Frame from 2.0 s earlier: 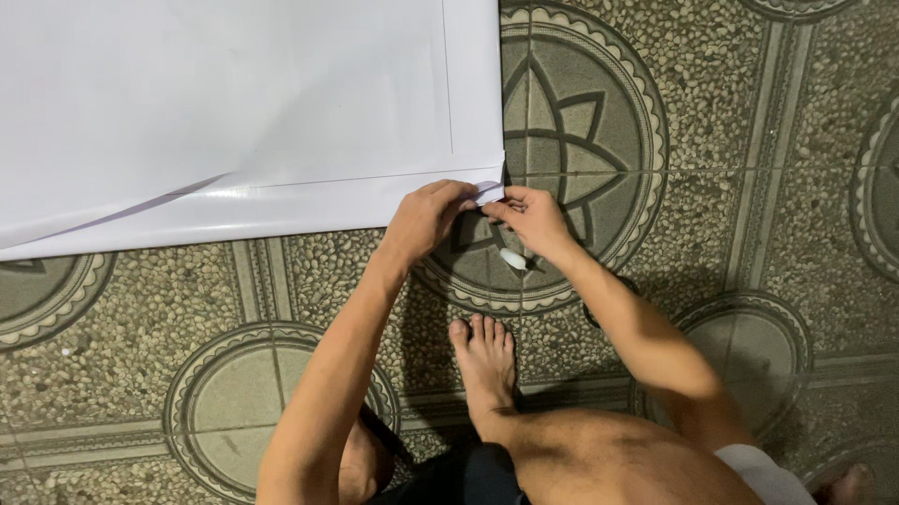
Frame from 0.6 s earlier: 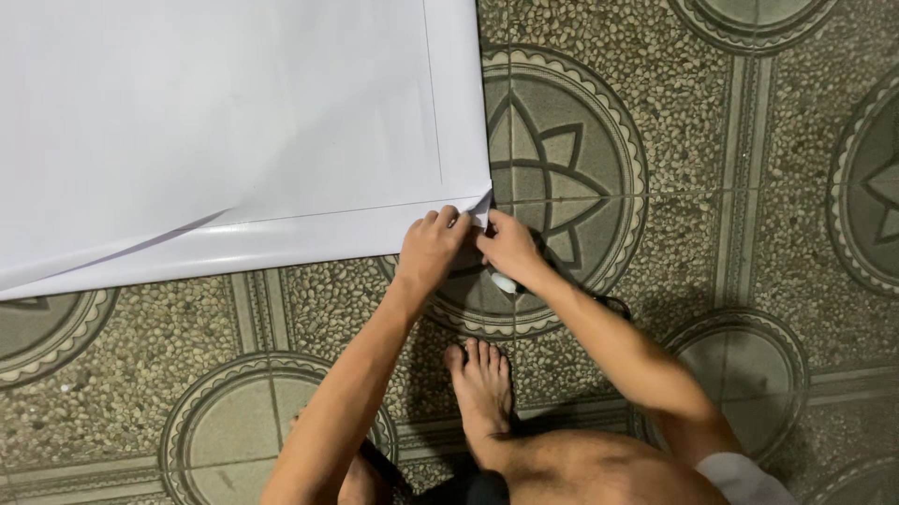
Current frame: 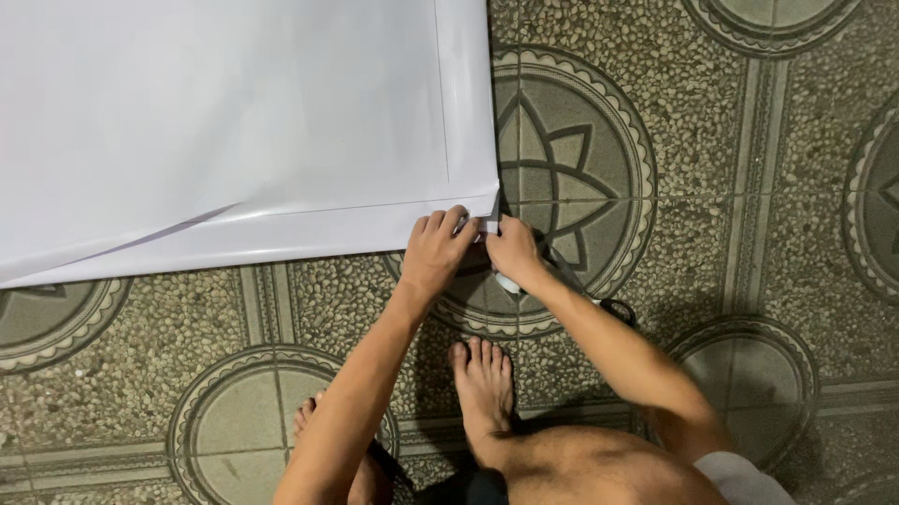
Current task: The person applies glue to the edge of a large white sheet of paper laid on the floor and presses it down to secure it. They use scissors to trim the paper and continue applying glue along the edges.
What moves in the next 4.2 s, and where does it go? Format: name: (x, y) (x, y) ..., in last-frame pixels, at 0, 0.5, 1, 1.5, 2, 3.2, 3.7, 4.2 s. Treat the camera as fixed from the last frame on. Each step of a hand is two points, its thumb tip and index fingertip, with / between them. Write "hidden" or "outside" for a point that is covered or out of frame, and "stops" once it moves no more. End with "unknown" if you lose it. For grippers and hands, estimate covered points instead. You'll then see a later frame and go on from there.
large white sheet of paper: (244, 132) (242, 127) (188, 139) (188, 139) (188, 139) (124, 108) (170, 99) (234, 103)
small white glue bottle: (507, 283) (507, 283) (505, 289) (496, 267) (432, 256) (491, 199) (604, 176) (651, 194)
left hand: (476, 227)/(474, 222) (477, 253)/(486, 244) (446, 256)/(450, 234) (398, 257)/(392, 226) (198, 316)/(193, 292) (68, 274)/(63, 237) (127, 259)/(90, 244) (187, 255)/(146, 240)
right hand: (486, 226)/(487, 235) (532, 248)/(524, 241) (487, 293)/(489, 271) (478, 270)/(476, 255) (417, 259)/(409, 243) (469, 191)/(472, 183) (584, 174)/(590, 176) (627, 177)/(635, 181)

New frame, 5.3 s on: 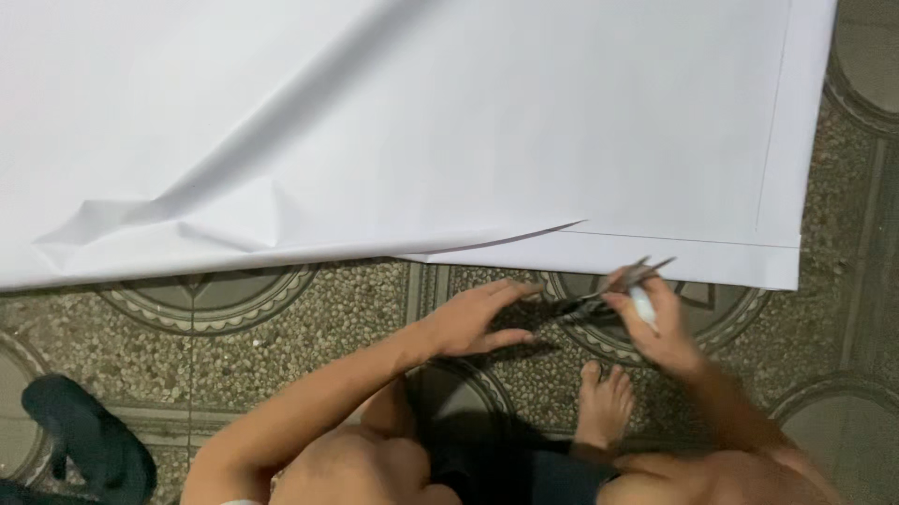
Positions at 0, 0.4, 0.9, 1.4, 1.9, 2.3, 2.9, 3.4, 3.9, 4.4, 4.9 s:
large white sheet of paper: (405, 135) (405, 135) (405, 135) (405, 135) (459, 83) (515, 80) (597, 94) (549, 108) (535, 126) (549, 129) (548, 117)
small white glue bottle: (642, 303) (533, 295) (608, 283) (733, 295) (808, 312) (834, 283) (840, 249) (829, 245) (847, 245) (856, 265) (852, 268)
black-handled scissors: (593, 297) (367, 314) (236, 468) stops
left hand: (528, 340)/(542, 286) (378, 321)/(383, 305) (388, 366)/(378, 350) (348, 301)/(321, 277) (479, 270)/(496, 230) (470, 261)/(480, 238) (413, 266)/(406, 245) (400, 281)/(407, 265) (401, 284)/(399, 259) (337, 262)/(344, 255) (404, 237)/(386, 226)
right hand: (609, 295)/(606, 285) (505, 293)/(488, 266) (578, 269)/(568, 256) (703, 269)/(694, 257) (781, 283)/(777, 276) (806, 257)/(804, 250) (821, 233)/(832, 225) (798, 234)/(800, 233) (817, 234)/(820, 235) (822, 254)/(833, 251) (826, 256)/(836, 249)

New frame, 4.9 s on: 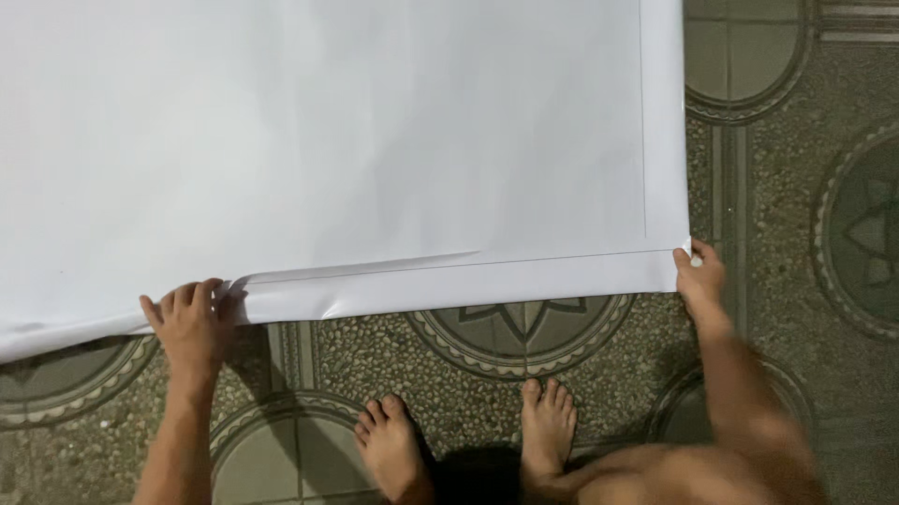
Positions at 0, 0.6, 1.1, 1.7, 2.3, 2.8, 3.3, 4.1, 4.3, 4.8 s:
large white sheet of paper: (337, 159) (331, 131) (301, 151) (272, 180) (288, 203) (264, 218) (247, 227) (264, 214) (277, 212) (252, 222)
small white glue bottle: (697, 260) (740, 286) (691, 266) (491, 357) (430, 387) stops
left hand: (238, 294)/(217, 285) (274, 285)/(269, 284) (279, 291)/(269, 285) (278, 290)/(271, 283) (270, 280)/(248, 281) (256, 279)/(227, 285) (241, 282)/(221, 284) (217, 301)/(221, 280) stops
right hand: (679, 249)/(690, 239) (731, 262)/(764, 285) (656, 243)/(653, 229) (478, 347)/(489, 343) (442, 371)/(416, 380) (461, 349)/(429, 320) (284, 355)/(244, 334) (472, 344)/(436, 311) (505, 342)/(468, 301) (355, 351)/(318, 319)

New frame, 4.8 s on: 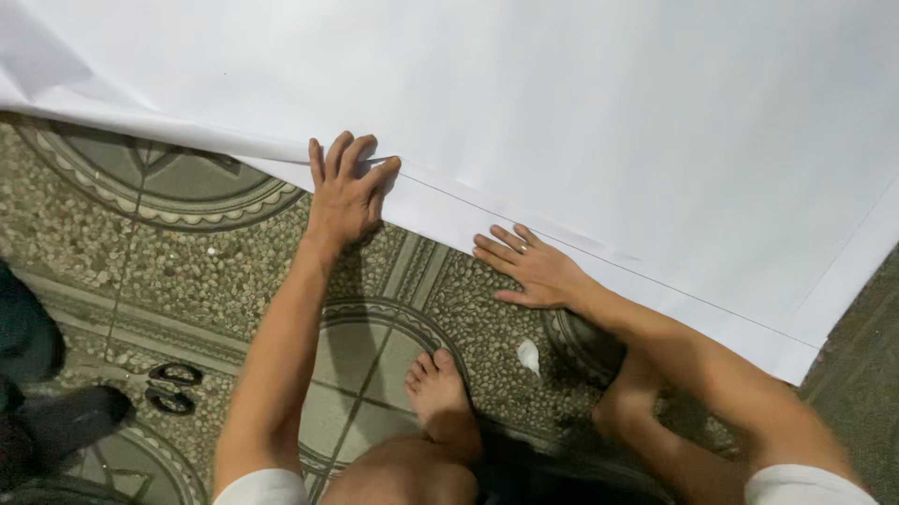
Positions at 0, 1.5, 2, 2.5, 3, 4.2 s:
small white glue bottle: (528, 355) (512, 259) (455, 176) (445, 176) (443, 175) (572, 231)
left hand: (388, 182)/(399, 163) (393, 154)/(390, 152) stops
right hand: (493, 299)/(473, 251) (496, 268)/(495, 247) (453, 184)/(454, 164) (438, 181)/(438, 162) (438, 180)/(435, 161) (575, 243)/(570, 225)

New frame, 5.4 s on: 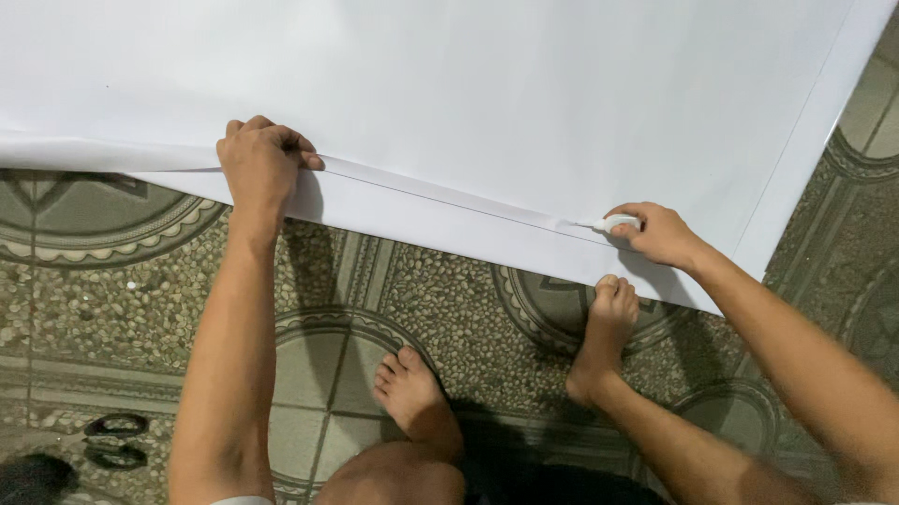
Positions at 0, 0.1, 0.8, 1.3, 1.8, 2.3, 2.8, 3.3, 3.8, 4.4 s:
large white sheet of paper: (457, 123) (456, 124) (463, 116) (470, 107) (462, 101) (397, 97) (374, 99) (363, 101) (408, 110) (432, 116)
small white glue bottle: (618, 223) (613, 220) (473, 323) stops
left hand: (310, 151)/(305, 151) (308, 151)/(307, 151) (307, 151)/(302, 151) (303, 155)/(299, 155) (308, 156)/(298, 155) (303, 152)/(286, 149) (309, 154)/(273, 134) (311, 151)/(278, 139) (311, 150)/(280, 141) (304, 158)/(298, 157)
right hand: (613, 231)/(608, 219) (615, 228)/(607, 213) (482, 329)/(464, 318) (517, 297)/(486, 250) (503, 275)/(481, 232) (397, 260)/(372, 205) (332, 242)/(304, 181) (331, 242)/(312, 184) (500, 282)/(492, 231) (540, 289)/(540, 238)

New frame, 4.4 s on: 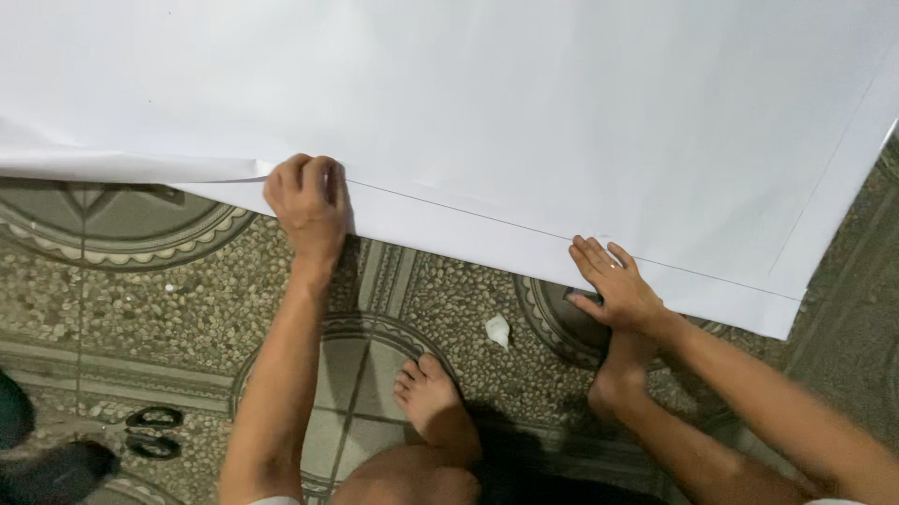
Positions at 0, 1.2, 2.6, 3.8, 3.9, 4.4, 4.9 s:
large white sheet of paper: (464, 132) outside stops
left hand: (336, 168)/(330, 167) (519, 274)/(522, 237) (543, 286)/(549, 253) (467, 301)/(469, 242) (470, 305)/(473, 247) (479, 255)/(475, 214) (399, 208)/(357, 176)
right hand: (567, 301)/(568, 249) (638, 303)/(652, 288) (665, 312)/(664, 297) (602, 333)/(605, 291) (596, 331)/(598, 289) (518, 308)/(505, 259) (501, 297)/(489, 245)

